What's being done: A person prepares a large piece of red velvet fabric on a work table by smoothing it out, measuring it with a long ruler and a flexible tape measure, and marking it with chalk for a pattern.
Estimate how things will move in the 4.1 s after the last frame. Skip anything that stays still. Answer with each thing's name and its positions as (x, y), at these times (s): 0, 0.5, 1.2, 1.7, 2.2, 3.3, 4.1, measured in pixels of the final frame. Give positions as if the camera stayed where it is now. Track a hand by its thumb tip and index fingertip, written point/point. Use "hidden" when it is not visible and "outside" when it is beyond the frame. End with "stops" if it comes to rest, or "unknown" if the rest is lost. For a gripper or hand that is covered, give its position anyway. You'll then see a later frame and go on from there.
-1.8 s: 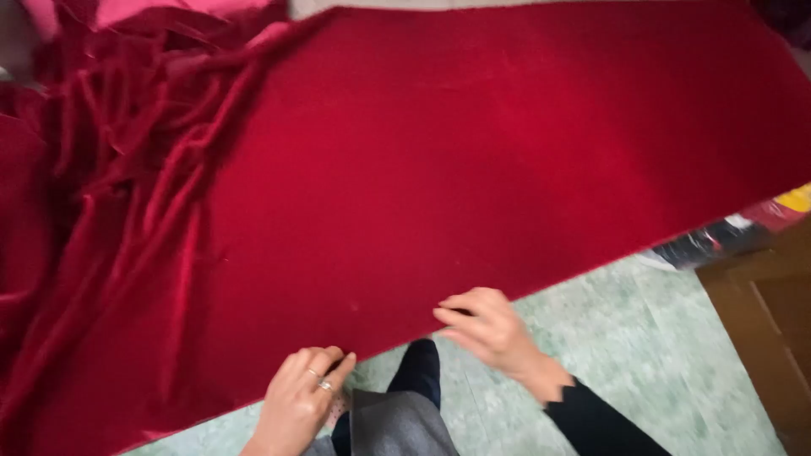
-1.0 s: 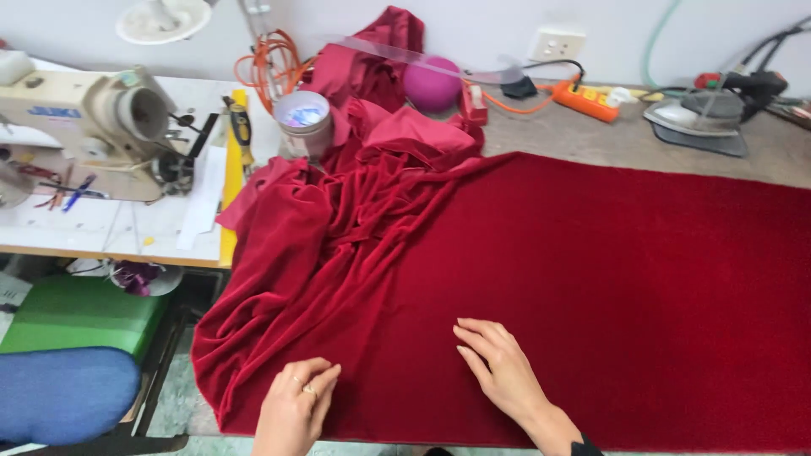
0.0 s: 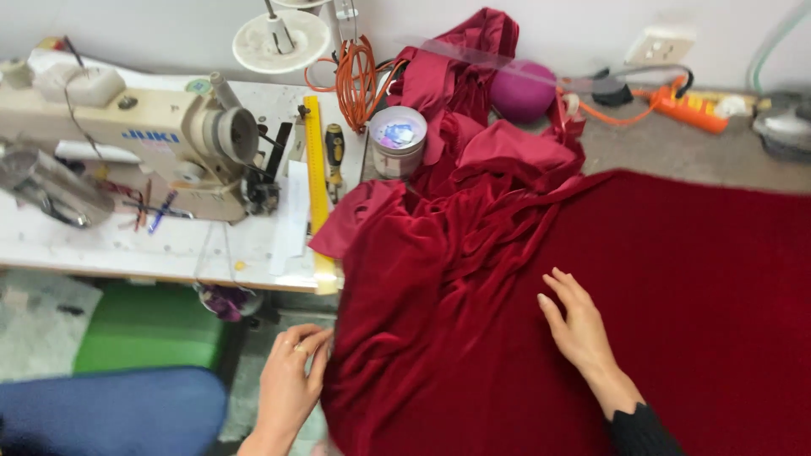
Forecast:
large red velvet fabric: (558, 310) (558, 310) (558, 310) (558, 310) (558, 310) (514, 304) (506, 308)
long yellow ruler: (317, 190) (311, 182) (295, 150) (302, 94) (302, 94) hidden hidden
left hand: (326, 346)/(331, 331) (342, 287)/(320, 253) (287, 252)/(281, 220) (393, 205)/(408, 205) (401, 225)/(399, 226) (410, 232)/(419, 237) (409, 261)/(442, 247)
right hand: (542, 300)/(545, 277) (482, 361)/(488, 340) (499, 359)/(505, 344) (440, 392)/(442, 383) outside/(435, 447) outside (394, 449)/(395, 441)

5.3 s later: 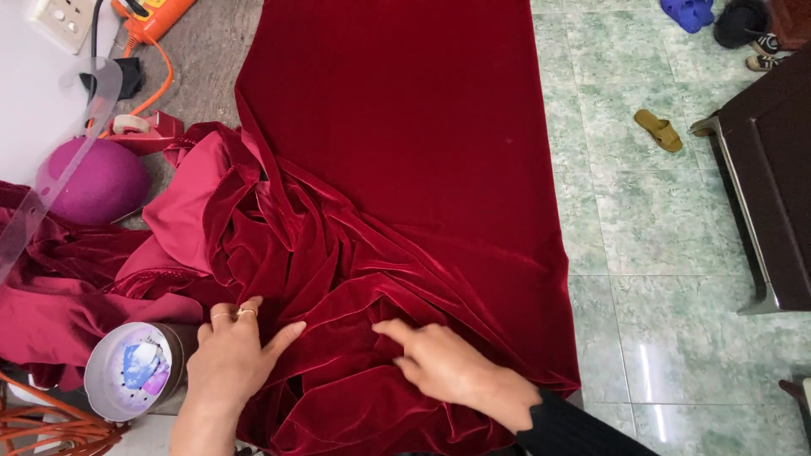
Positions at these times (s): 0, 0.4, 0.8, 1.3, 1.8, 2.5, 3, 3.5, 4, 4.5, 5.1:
large red velvet fabric: (399, 234) (400, 225) (399, 212) (399, 199) (391, 193) (394, 198) (392, 194) (399, 190) (393, 185) (395, 195) (417, 193)
left hand: (301, 324)/(257, 298) (244, 329)/(250, 299) (176, 305)/(183, 282) (136, 293)/(139, 267) (250, 325)/(271, 282) (343, 390)/(336, 373) (354, 339)/(349, 340) (349, 353)/(347, 348) (362, 351)/(356, 344) (516, 415)/(500, 416) (528, 410)/(523, 399)
right hand: (401, 361)/(373, 328) (395, 377)/(392, 375) (403, 377)/(407, 386) (404, 399)/(412, 406) (396, 405)/(401, 411) (428, 338)/(421, 312) (433, 358)/(424, 341) (442, 353)/(442, 357) (431, 367)/(429, 359) (607, 316)/(591, 315) (593, 351)/(577, 352)

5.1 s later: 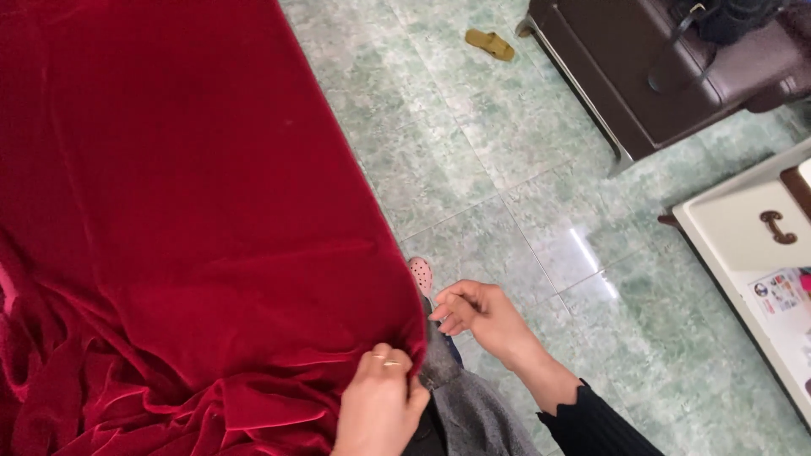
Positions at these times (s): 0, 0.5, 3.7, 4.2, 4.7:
large red velvet fabric: (190, 228) (195, 224) (199, 270) (195, 275) (177, 250)
right hand: (447, 297)/(435, 304) (424, 309)/(420, 329) (407, 329)/(406, 341) (406, 334)/(404, 347) (408, 330)/(409, 343)

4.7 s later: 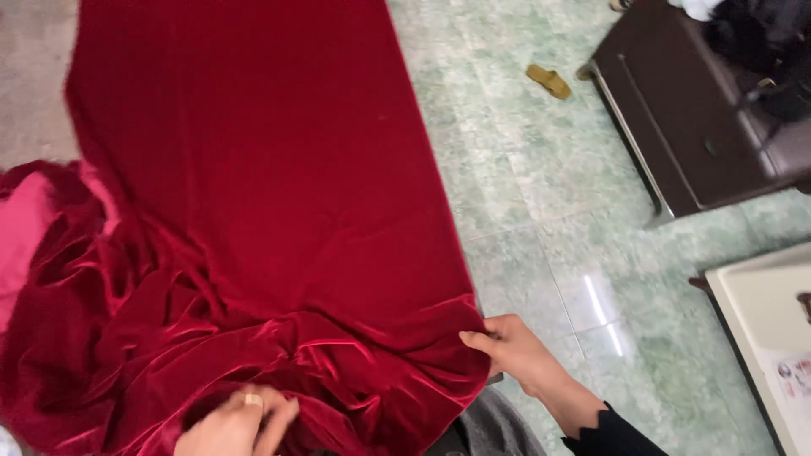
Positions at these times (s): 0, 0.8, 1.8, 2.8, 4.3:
large red velvet fabric: (266, 215) (307, 190) (312, 189) (286, 218) (262, 120)
left hand: (293, 410)/(279, 414) (456, 321)/(459, 309) (447, 330)/(456, 314) (287, 408)/(254, 392) (277, 313)/(245, 331)
right hand: (461, 335)/(458, 348) (465, 323)/(473, 334) (464, 325)/(483, 339) (473, 311)/(487, 317) (340, 275)/(308, 233)

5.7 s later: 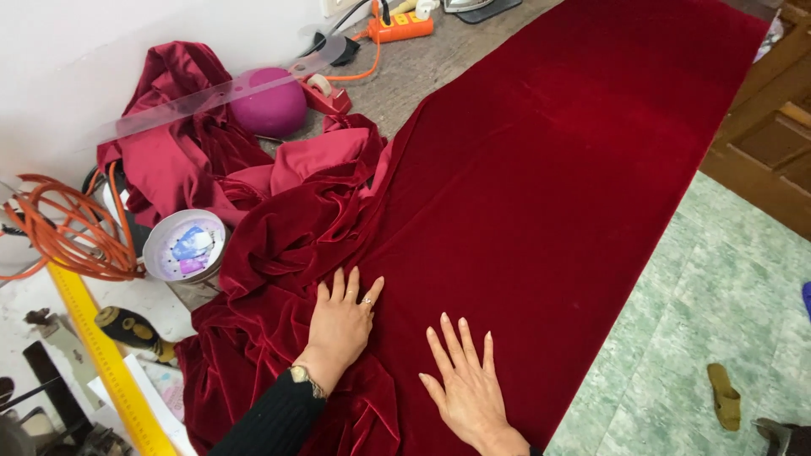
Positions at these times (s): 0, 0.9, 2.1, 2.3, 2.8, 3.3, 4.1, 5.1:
large red velvet fabric: (488, 228) (494, 223) (472, 228) (460, 240) (476, 264) (479, 289) (511, 320) (504, 311)
left hand: (372, 314)/(382, 278) (415, 271)/(415, 233) (410, 265)/(405, 226) (432, 320)/(424, 279) (467, 379)/(433, 342) (472, 420)/(438, 383) outside outside
right hand: (421, 374)/(429, 328) (421, 376)/(431, 328) (473, 350)/(472, 310) (523, 326)/(517, 291) (542, 339)/(523, 305) (550, 348)/(534, 315) (590, 392)/(582, 391) (591, 390)/(581, 390)

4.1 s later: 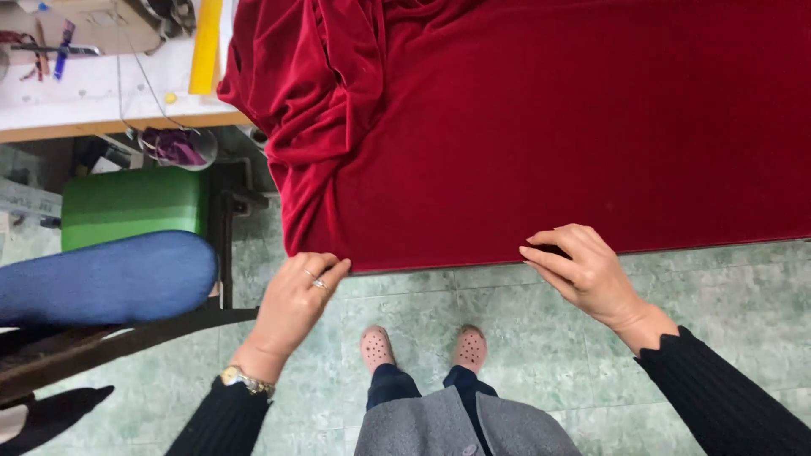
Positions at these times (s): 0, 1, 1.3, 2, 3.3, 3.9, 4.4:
large red velvet fabric: (520, 127) (522, 122) (520, 119) (518, 123) (516, 128) (535, 118) (556, 92)
left hand: (337, 275)/(345, 265) (288, 234)/(288, 226) (286, 215)/(286, 224) (268, 243)/(268, 251) (352, 283)/(358, 271) (359, 278)/(366, 270) (356, 278)/(364, 265)

